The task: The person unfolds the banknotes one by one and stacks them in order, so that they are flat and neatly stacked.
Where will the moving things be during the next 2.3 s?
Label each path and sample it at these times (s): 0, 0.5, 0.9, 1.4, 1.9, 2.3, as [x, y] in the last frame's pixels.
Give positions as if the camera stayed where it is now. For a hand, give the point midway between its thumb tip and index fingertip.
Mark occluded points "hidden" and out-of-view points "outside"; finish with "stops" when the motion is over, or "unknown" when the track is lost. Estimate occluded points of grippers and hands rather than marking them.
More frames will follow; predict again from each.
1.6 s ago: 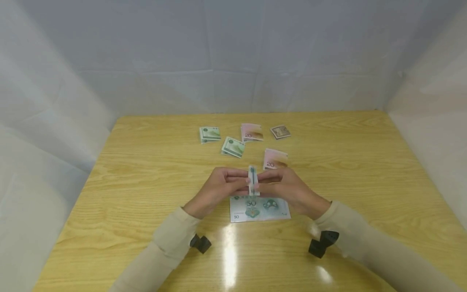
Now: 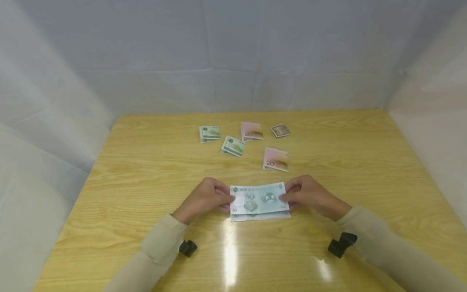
left hand: [227, 196] [227, 201] [226, 204] [225, 205] [226, 194] [231, 179]
right hand: [273, 196] [275, 201] [275, 203] [276, 202] [280, 187] [283, 166]

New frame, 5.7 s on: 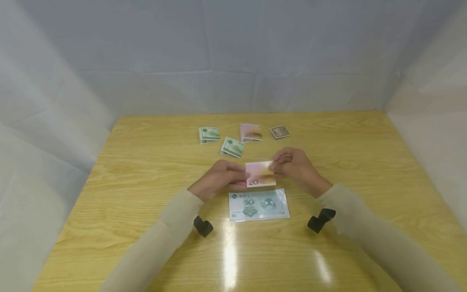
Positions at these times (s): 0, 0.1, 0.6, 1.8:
pink 20 banknote: [260, 174] [260, 175] [255, 180] [251, 180]
right hand: [265, 165] [264, 167] [257, 177] [244, 181]

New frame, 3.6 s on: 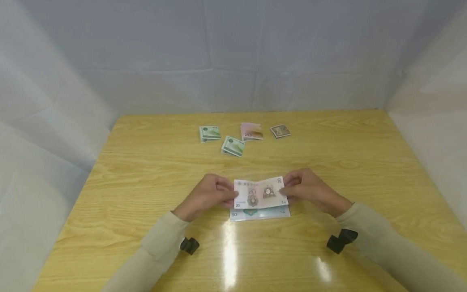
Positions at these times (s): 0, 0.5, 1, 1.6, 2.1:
pink 20 banknote: [260, 193] [259, 198] [259, 202] stops
left hand: [230, 192] [227, 197] [228, 202] [226, 204] [226, 205]
right hand: [272, 188] [273, 193] [273, 198] stops

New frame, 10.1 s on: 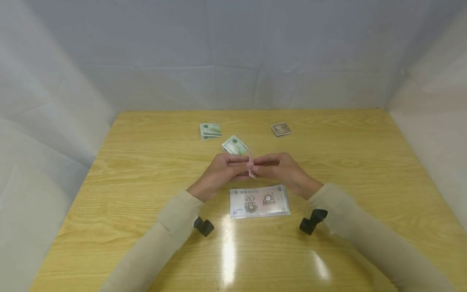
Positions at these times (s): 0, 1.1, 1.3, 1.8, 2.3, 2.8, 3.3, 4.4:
pink 20 banknote: [251, 165] [255, 166] [257, 169] [259, 180] [259, 190] [259, 198] [259, 201] [259, 202]
left hand: [245, 162] [243, 166] [241, 169] [232, 177] [228, 189] [230, 198] [229, 202] [220, 181]
right hand: [246, 166] [251, 167] [258, 168] [268, 175] [271, 186] [273, 195] [274, 199] [274, 191]

